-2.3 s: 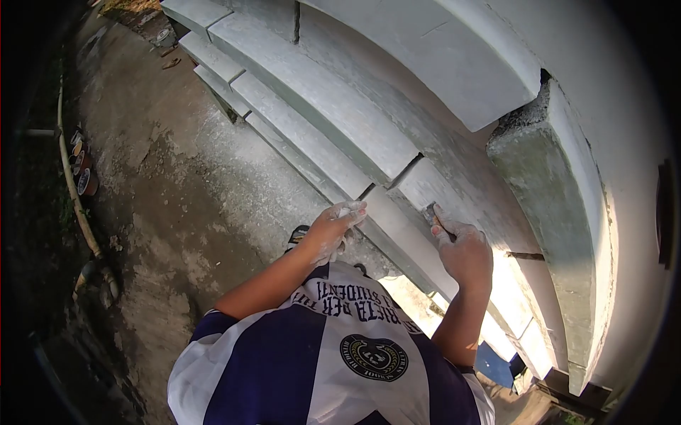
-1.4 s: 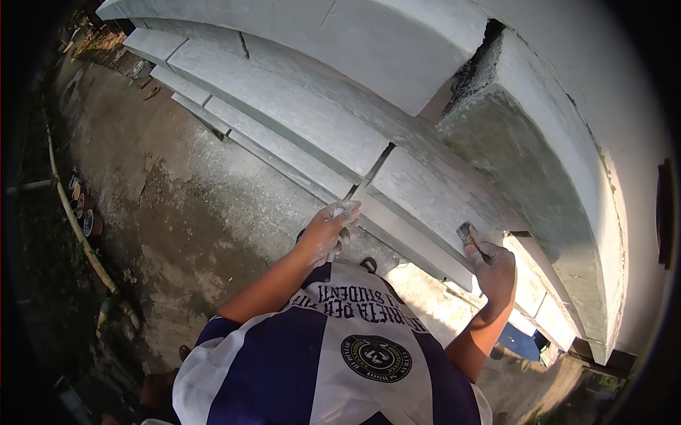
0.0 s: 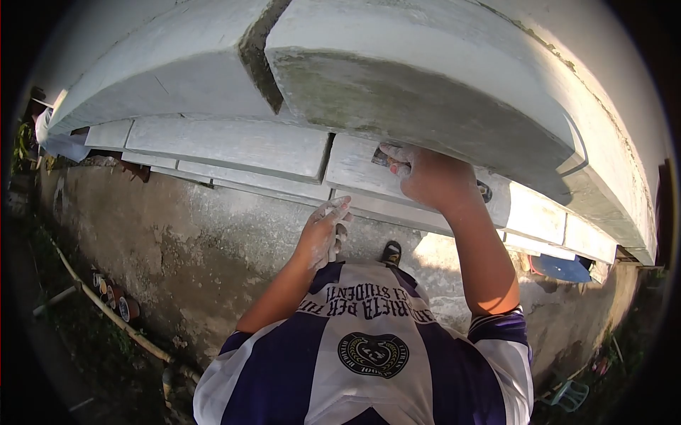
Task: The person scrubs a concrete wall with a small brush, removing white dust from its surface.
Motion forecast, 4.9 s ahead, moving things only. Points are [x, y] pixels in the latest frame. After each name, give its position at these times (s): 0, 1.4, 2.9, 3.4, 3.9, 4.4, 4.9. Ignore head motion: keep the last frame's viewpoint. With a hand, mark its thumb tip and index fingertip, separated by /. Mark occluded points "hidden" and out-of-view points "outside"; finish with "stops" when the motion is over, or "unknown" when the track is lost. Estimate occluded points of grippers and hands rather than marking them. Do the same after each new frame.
small metal scraper: [387, 160] [363, 159] [341, 177] [348, 185] [369, 218] [356, 215] [364, 201]
left hand: [344, 205]/[348, 200] [333, 200]/[339, 196] [308, 195]/[316, 194] [286, 207]/[293, 198] [313, 217]/[324, 217] [337, 226]/[346, 217] [339, 242]/[342, 217]
right hand: [401, 165]/[400, 142] [378, 166]/[368, 148] [352, 184]/[352, 169] [354, 199]/[358, 177] [364, 235]/[386, 205] [345, 229]/[345, 220] [349, 217]/[346, 200]

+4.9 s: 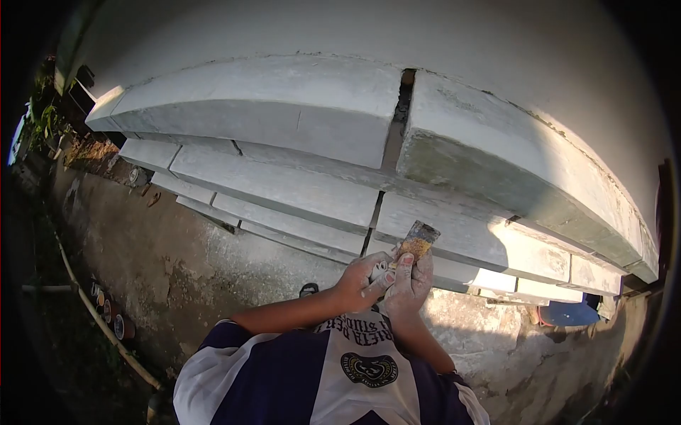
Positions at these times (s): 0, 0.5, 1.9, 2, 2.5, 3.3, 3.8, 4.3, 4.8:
small metal scraper: [416, 244] [364, 217] [359, 250] [364, 251] [368, 248] [369, 237] [368, 244] stops
left hand: [393, 278]/[394, 259] [340, 257]/[346, 239] [340, 268]/[346, 246] [345, 271]/[352, 247] [347, 271]/[355, 246] [347, 268]/[354, 244] [348, 272]/[354, 252] [349, 271]/[355, 250] [347, 272]/[356, 245]
right hand: [407, 255]/[403, 243] [353, 236]/[328, 225] [351, 247]/[341, 256] [359, 247]/[347, 258] [360, 243]/[349, 257] [358, 236]/[349, 254] stops

